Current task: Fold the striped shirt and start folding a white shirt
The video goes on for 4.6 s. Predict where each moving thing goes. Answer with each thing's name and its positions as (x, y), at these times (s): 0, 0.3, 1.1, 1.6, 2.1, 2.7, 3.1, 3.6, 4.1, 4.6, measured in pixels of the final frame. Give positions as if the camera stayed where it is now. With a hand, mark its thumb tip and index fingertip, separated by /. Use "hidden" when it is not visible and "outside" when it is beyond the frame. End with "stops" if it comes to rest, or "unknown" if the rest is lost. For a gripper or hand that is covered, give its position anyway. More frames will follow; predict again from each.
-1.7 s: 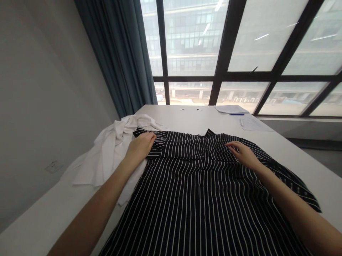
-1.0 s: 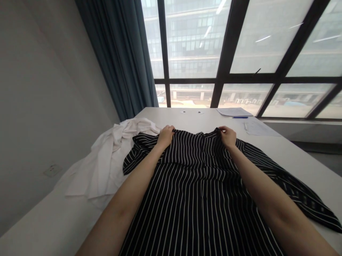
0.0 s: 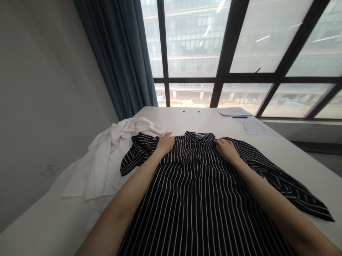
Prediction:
black striped shirt: (201, 193) (202, 192) (202, 189) (201, 191) (201, 194) (201, 194) (202, 197) (202, 201) (206, 199) (204, 196)
left hand: (175, 140)/(175, 138) (168, 137)/(166, 137) (154, 126)/(151, 125) (131, 131)/(133, 130) (168, 151)/(169, 145) (162, 155)/(164, 148) (144, 191)/(142, 191) (139, 198)/(136, 186) (133, 214)/(140, 201) (183, 168)/(186, 160)
right hand: (216, 146)/(214, 142) (213, 147)/(213, 142) (183, 156)/(182, 148) (171, 179)/(166, 162) (186, 166)/(178, 160) (239, 163)/(235, 156) (274, 202)/(269, 192) (289, 219)/(291, 219) (303, 228)/(304, 223) (234, 176)/(228, 170)

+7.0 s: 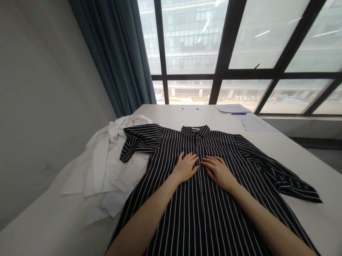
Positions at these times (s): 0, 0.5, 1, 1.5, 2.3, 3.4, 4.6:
left hand: (198, 166)/(200, 158) (195, 164)/(200, 164) (193, 165)/(201, 160) (191, 162)/(198, 162) (192, 164)/(202, 161) (197, 166)/(201, 157) (198, 166)/(199, 156)
right hand: (206, 168)/(200, 163) (210, 166)/(203, 163) (208, 170)/(200, 166) (207, 169)/(200, 166) (209, 166)/(202, 164) (209, 167)/(201, 160) (216, 162)/(213, 157)

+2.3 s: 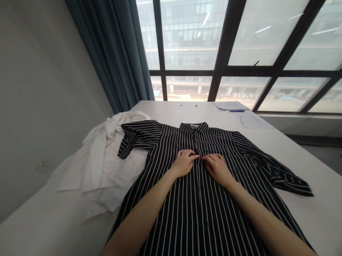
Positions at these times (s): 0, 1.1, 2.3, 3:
left hand: (191, 160)/(200, 157) (195, 162)/(199, 154) (196, 162)/(197, 152) (200, 168)/(203, 157)
right hand: (207, 162)/(200, 160) (207, 163)/(199, 157) (214, 158)/(211, 153) (211, 159)/(210, 153)

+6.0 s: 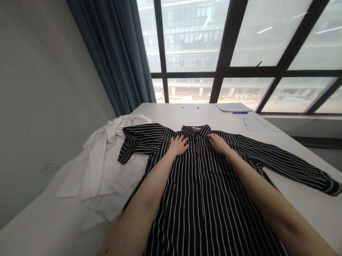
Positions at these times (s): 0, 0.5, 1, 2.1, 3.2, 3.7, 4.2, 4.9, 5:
left hand: (190, 144)/(188, 138) (191, 149)/(188, 141) (191, 147)/(189, 140) (187, 140)/(186, 136) (198, 145)/(197, 141) (195, 142)/(198, 136) stops
right hand: (209, 139)/(206, 136) (210, 139)/(211, 136) (192, 138)/(191, 133) (213, 138)/(214, 134) (206, 143)/(202, 141) (202, 149)/(197, 147) (200, 155)/(196, 147) (205, 192)/(195, 175) (205, 194)/(195, 178)

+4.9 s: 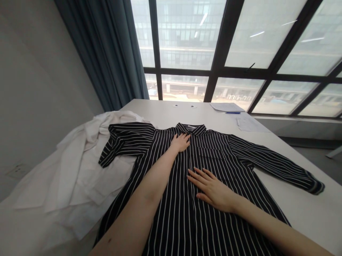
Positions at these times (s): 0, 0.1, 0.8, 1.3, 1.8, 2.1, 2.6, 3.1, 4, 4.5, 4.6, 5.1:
left hand: (189, 142)/(191, 135) (189, 140)/(190, 134) (199, 155)/(195, 144) (199, 154)/(195, 144) (194, 148)/(193, 143) (181, 137)/(178, 128) (184, 132)/(181, 123) (180, 123)/(181, 120) (179, 136)/(180, 135) (178, 135)/(176, 133) (179, 135)/(178, 133) (177, 136)/(179, 129)
right hand: (196, 197)/(186, 178) (196, 200)/(186, 182) (210, 149)/(207, 143) (212, 139)/(210, 136) (200, 131)/(204, 124) (204, 129)/(202, 127) (206, 136)/(204, 135) (211, 130)/(209, 128) (206, 139)/(204, 137) (207, 138)/(207, 134) (208, 138)/(207, 134) (207, 139)/(203, 137)

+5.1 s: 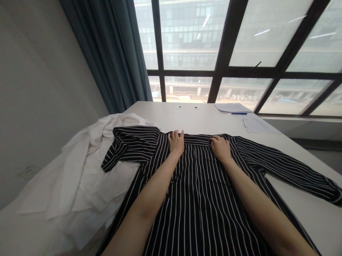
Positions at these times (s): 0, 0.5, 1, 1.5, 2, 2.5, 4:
black striped shirt: (199, 188) (200, 189) (200, 189) (200, 189) (200, 189) (200, 189) (203, 202)
left hand: (181, 138)/(183, 131) (195, 146)/(195, 138) (194, 146)/(197, 139) (200, 146)/(198, 138) (185, 141)/(182, 135) (181, 142)/(183, 136) (188, 161)/(190, 151)
right hand: (212, 142)/(209, 139) (203, 145)/(202, 138) (206, 146)/(201, 138) (205, 144)/(203, 138) (206, 144)/(206, 138) (201, 140)/(202, 134) (262, 168)/(257, 159)

